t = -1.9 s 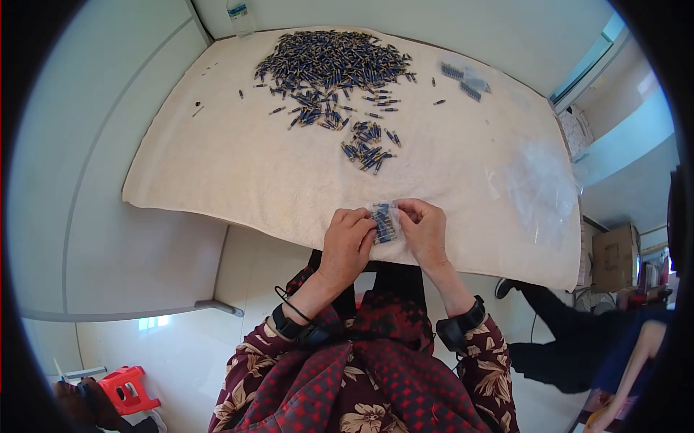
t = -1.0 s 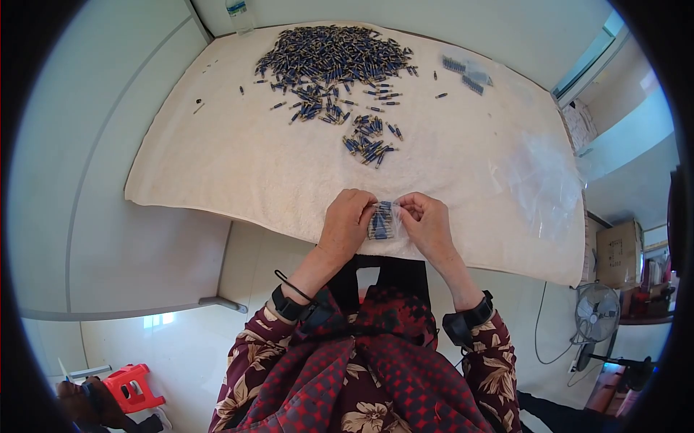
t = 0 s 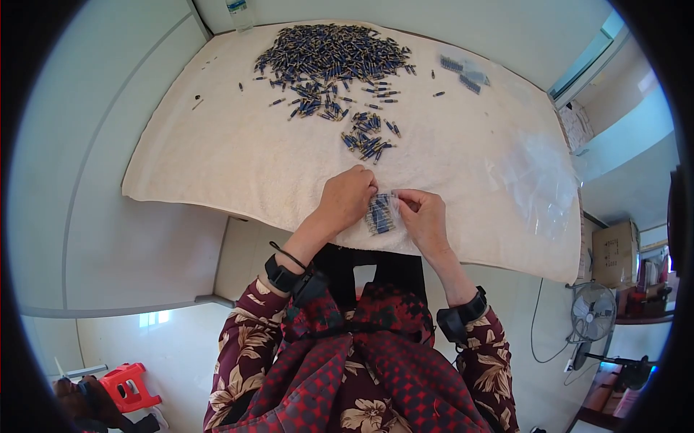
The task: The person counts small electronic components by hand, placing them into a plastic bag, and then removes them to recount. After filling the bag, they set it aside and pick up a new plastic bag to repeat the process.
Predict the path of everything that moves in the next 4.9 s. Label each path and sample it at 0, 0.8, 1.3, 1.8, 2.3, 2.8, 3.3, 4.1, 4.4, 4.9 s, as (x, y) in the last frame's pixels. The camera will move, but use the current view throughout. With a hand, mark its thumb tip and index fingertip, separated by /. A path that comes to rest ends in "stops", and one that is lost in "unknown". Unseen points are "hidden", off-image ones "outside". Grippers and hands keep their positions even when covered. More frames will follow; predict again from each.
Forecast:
small clear bag of blue components: (382, 213) (381, 214) (382, 212) (381, 211) (381, 211) (382, 210) (382, 209) (384, 210) (391, 196) (391, 196)
left hand: (373, 191)/(370, 189) (371, 191)/(369, 190) (361, 197)/(363, 188) (358, 214)/(359, 198) (358, 214)/(359, 198) (361, 210)/(362, 195) (361, 205)/(379, 188) (355, 201)/(375, 188) (356, 219)/(377, 206) (365, 232)/(389, 221)
right hand: (396, 201)/(394, 195) (395, 203)/(393, 196) (400, 203)/(401, 190) (390, 207)/(396, 182) (389, 210)/(394, 180) (389, 208)/(395, 179) (389, 209)/(392, 180) (401, 217)/(404, 189) (414, 189)/(409, 161) (409, 190)/(407, 165)

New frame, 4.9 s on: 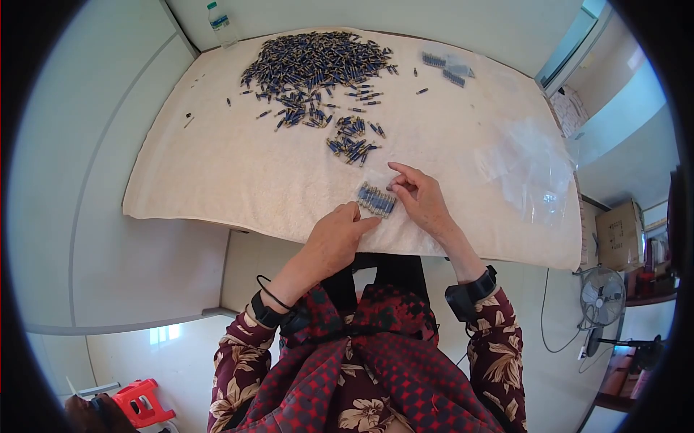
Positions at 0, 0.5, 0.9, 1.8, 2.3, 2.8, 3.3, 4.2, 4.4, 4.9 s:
left hand: (355, 234)/(377, 222) (353, 236)/(372, 220) (355, 235)/(373, 218) (354, 237)/(372, 218) (346, 218)/(360, 198) (363, 191)/(375, 178) (360, 198)/(365, 194) (373, 196)/(368, 196) (373, 192)/(372, 190) (375, 187)/(383, 176)
right hand: (396, 189)/(392, 164) (396, 189)/(392, 166) (396, 190)/(391, 167) (396, 190)/(391, 167) (396, 191)/(390, 167) (394, 194)/(385, 173) (390, 198)/(383, 176) (397, 199)/(390, 178) (399, 203)/(390, 181) (407, 192)/(404, 180)

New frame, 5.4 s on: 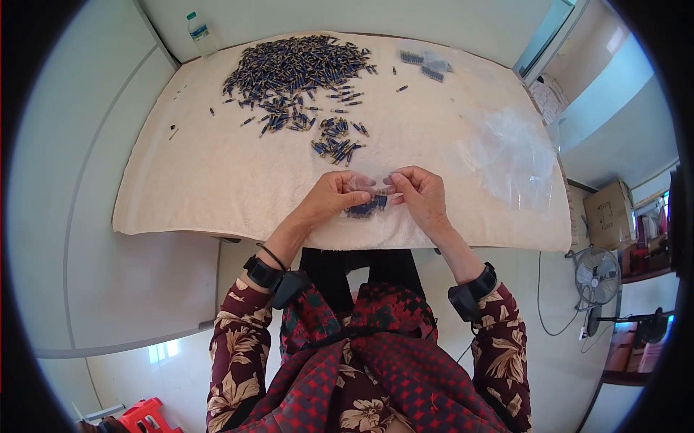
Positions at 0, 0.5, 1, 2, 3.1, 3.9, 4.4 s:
small clear bag of blue components: (369, 198) (372, 201) (371, 202) (368, 204) (360, 203) (364, 209) (369, 212)
left hand: (367, 196)/(373, 182) (367, 211)/(374, 193) (370, 219)/(374, 203) (365, 216)/(374, 204) (358, 210)/(363, 200) (358, 210)/(363, 205) (363, 210)/(368, 205)
right hand: (395, 175)/(388, 178) (395, 182)/(391, 181) (385, 200)/(383, 192) (378, 204)/(377, 191) (383, 197)/(381, 194) (378, 209)/(376, 205) (380, 213)/(379, 206)

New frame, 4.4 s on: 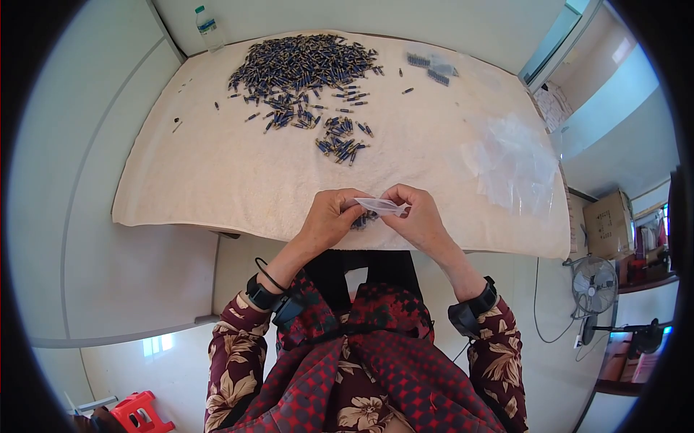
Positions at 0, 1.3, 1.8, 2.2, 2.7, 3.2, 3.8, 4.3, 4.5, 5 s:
small clear bag of blue components: (371, 212) (375, 193) (427, 81) (420, 60) stops
empty clear plastic bag: hidden hidden hidden hidden hidden hidden (508, 189) (477, 175) (406, 194) (334, 221)
left hand: (365, 210)/(371, 205) (367, 201)/(371, 185) (325, 214)/(331, 200) (335, 207)/(337, 195) (321, 216)/(329, 202) (328, 218)/(333, 206) (326, 214)/(333, 206) (346, 221)/(350, 207) (385, 222)/(378, 196) (331, 227)/(329, 233)
right hand: (383, 213)/(382, 206) (392, 180)/(390, 182) (438, 64)/(433, 68) (431, 48)/(447, 45) (460, 162)/(458, 159) (511, 191)/(518, 188) (516, 190)/(518, 188) (505, 183)/(484, 185) (445, 196)/(417, 204) (365, 227)/(355, 224)

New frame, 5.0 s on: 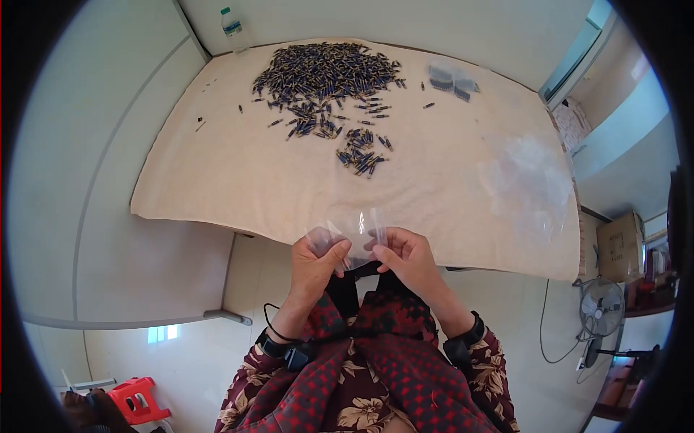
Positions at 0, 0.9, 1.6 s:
right hand: (379, 241)/(369, 236) (356, 247)/(369, 249) (362, 247)/(369, 243)

